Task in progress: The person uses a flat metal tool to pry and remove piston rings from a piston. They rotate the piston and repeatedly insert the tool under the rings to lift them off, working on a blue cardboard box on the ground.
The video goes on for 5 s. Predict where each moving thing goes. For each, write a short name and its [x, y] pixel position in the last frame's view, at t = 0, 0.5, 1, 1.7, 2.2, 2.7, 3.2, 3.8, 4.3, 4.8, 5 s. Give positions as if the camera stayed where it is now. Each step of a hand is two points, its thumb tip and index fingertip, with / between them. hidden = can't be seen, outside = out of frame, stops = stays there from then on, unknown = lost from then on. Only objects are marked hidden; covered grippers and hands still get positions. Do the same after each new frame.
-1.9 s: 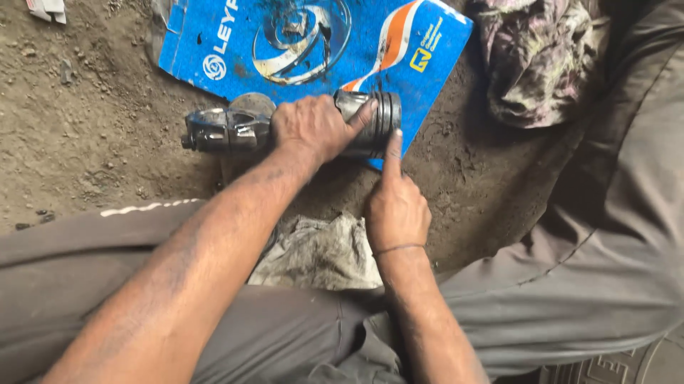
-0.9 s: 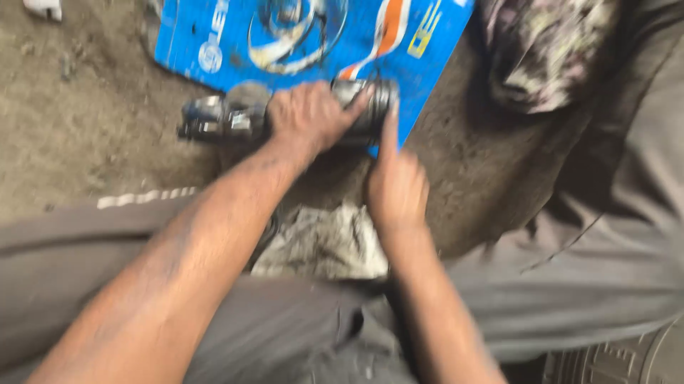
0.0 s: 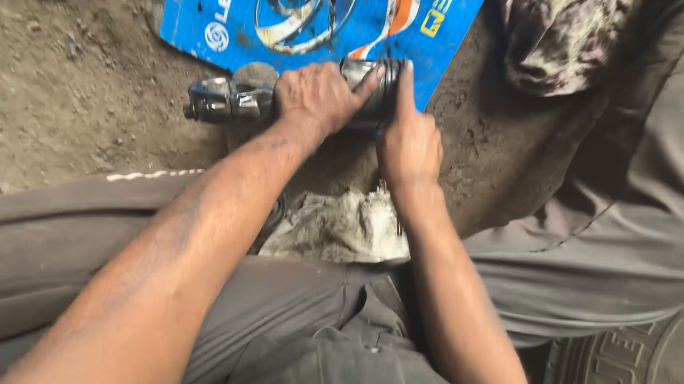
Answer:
metal piston with connecting rod: [355, 81] [348, 79] [352, 89] [345, 95] [353, 80] [348, 92] [357, 75] [348, 94] [357, 85] [352, 88] [360, 79]
right hand: [391, 130]/[408, 70] [390, 135]/[407, 78] [390, 142]/[408, 86] [386, 146]/[405, 87] [389, 123]/[408, 65] [392, 138]/[410, 80] [389, 126]/[409, 69] [391, 138]/[409, 80] [394, 120]/[413, 64] [394, 141]/[414, 80] [398, 126]/[418, 69]

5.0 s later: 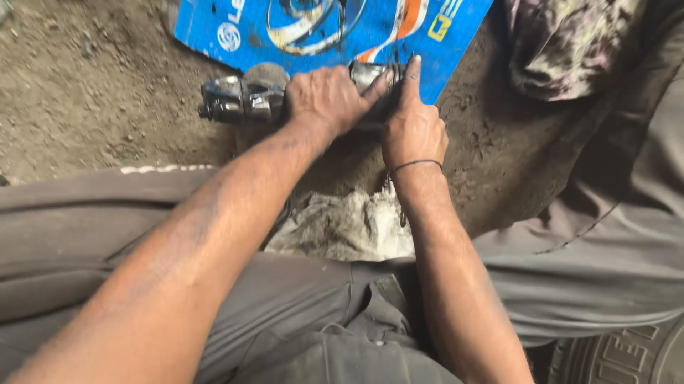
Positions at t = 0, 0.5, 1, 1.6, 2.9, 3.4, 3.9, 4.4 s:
metal piston with connecting rod: [363, 82] [354, 91] [363, 77] [354, 93] [358, 87] [359, 87] [367, 79] [363, 77]
right hand: [400, 128]/[420, 72] [392, 146]/[412, 85] [398, 128]/[417, 72] [393, 144]/[414, 87] [394, 138]/[418, 80] [398, 133]/[414, 78] [401, 113]/[421, 60] [398, 111]/[418, 61]

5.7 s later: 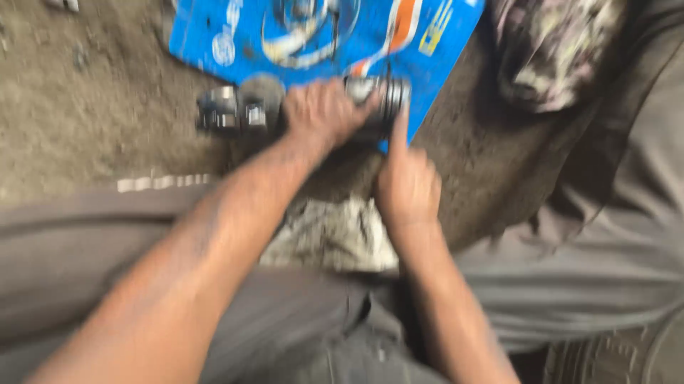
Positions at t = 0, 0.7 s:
left hand: [381, 96]/[333, 103] [382, 64]/[331, 92]
right hand: [395, 151]/[412, 99] [407, 157]/[426, 123]

